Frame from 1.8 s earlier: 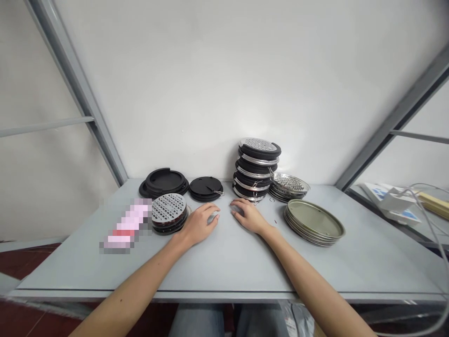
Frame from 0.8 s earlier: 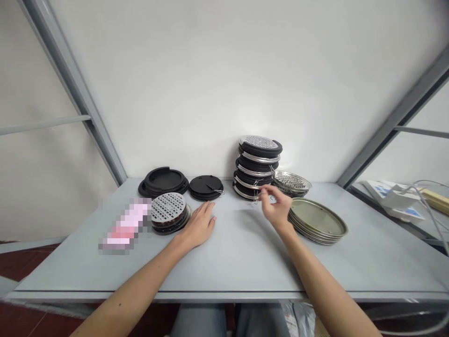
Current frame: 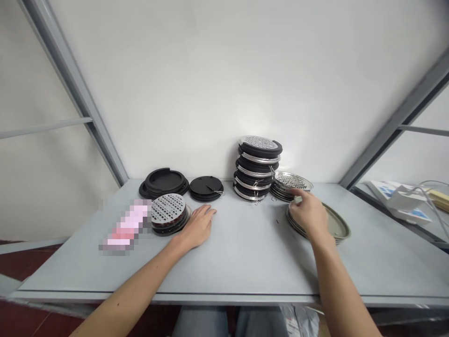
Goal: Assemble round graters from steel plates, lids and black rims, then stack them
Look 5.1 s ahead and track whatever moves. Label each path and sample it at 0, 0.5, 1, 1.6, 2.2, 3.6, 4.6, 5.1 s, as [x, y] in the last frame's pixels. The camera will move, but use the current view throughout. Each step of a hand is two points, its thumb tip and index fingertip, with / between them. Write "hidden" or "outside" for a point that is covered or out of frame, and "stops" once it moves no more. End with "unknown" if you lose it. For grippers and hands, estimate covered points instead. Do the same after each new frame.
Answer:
olive-green round metal plate: [324, 219] [254, 205] [227, 218] [224, 221] [228, 223] stops
flat perforated steel disc: [168, 207] [168, 207] [168, 207] [168, 207] [176, 203] [178, 194] [227, 195] [227, 196]
left hand: [209, 219]/[217, 213] [213, 214]/[217, 206] [213, 213]/[218, 205] [214, 218]/[219, 209] [188, 199]/[182, 185] [191, 202]/[183, 177] [218, 224]/[218, 191] [212, 208]/[216, 204]
right hand: [297, 202]/[290, 190] [258, 225]/[242, 228] [226, 230]/[218, 226] [227, 236]/[223, 208] [229, 230]/[226, 206] [230, 227]/[227, 210] [240, 199]/[239, 204] [243, 197]/[241, 202]

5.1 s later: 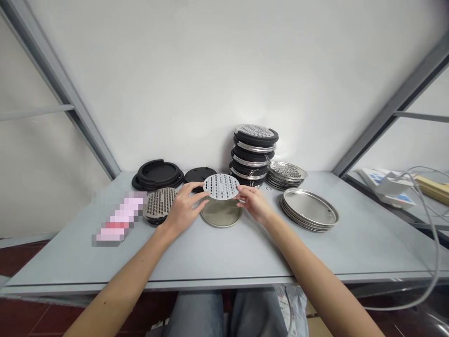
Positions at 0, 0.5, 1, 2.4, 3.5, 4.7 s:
flat perforated steel disc: [222, 186] [222, 190] [221, 201] [219, 209] stops
left hand: [206, 199]/[211, 194] [210, 210]/[209, 185] [216, 228]/[212, 191] [218, 232]/[211, 198] [219, 231]/[213, 202] [218, 228]/[212, 199]
right hand: [237, 187]/[236, 192] [237, 188]/[235, 192] [233, 192]/[229, 196] [232, 199]/[227, 197] [236, 202]/[226, 200] [232, 199]/[235, 211]

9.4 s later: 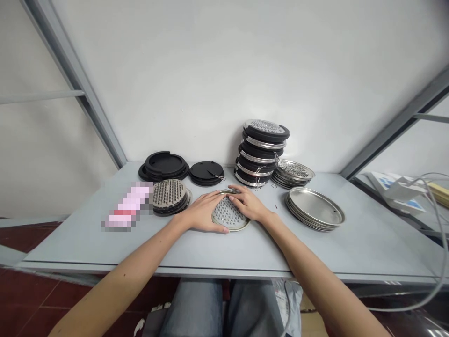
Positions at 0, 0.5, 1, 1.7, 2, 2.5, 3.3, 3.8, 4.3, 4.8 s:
right hand: [231, 198]/[224, 196] [232, 195]/[225, 195] [231, 194]/[226, 198] [234, 195]/[231, 179] [232, 196]/[228, 182] [232, 196]/[226, 193] [230, 196]/[227, 195] [232, 196]/[226, 193] [232, 196]/[226, 193] [229, 197]/[223, 196]

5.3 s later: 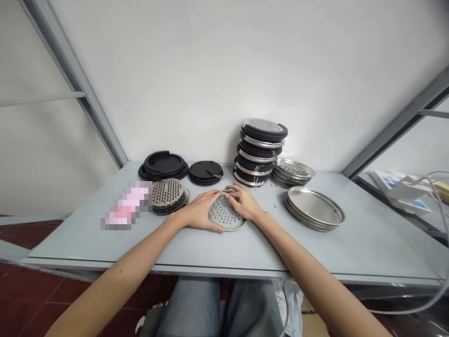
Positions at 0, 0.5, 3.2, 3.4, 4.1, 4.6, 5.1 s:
flat perforated steel disc: [227, 211] [230, 203] [231, 202] [231, 202] [229, 208] [225, 206] [225, 206]
left hand: [221, 234]/[223, 192] [221, 218]/[222, 190] unknown
right hand: [226, 196]/[221, 196] [237, 189]/[234, 191] [237, 192]/[235, 194] [237, 191]/[234, 194] [232, 193]/[230, 197] [289, 182]/[286, 178] [295, 176]/[294, 175]

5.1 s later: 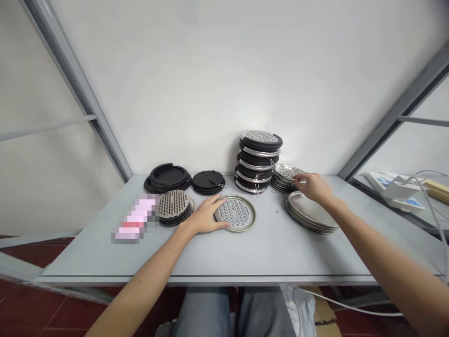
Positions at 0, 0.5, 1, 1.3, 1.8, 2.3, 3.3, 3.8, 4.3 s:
shiny perforated steel lid: [290, 173] [289, 173] [334, 159] [296, 172] [233, 184] [237, 201] [234, 211] stops
left hand: [230, 227]/[227, 199] [230, 227]/[229, 201] [229, 220]/[224, 193] [230, 220]/[224, 188] [226, 210]/[208, 176] [231, 223]/[223, 189] [229, 234]/[222, 202] stops
right hand: [294, 182]/[293, 181] [298, 174]/[296, 178] [359, 162]/[357, 158] [326, 174]/[328, 170] [255, 179]/[252, 179] [257, 194]/[252, 189] [248, 207]/[245, 202] stops

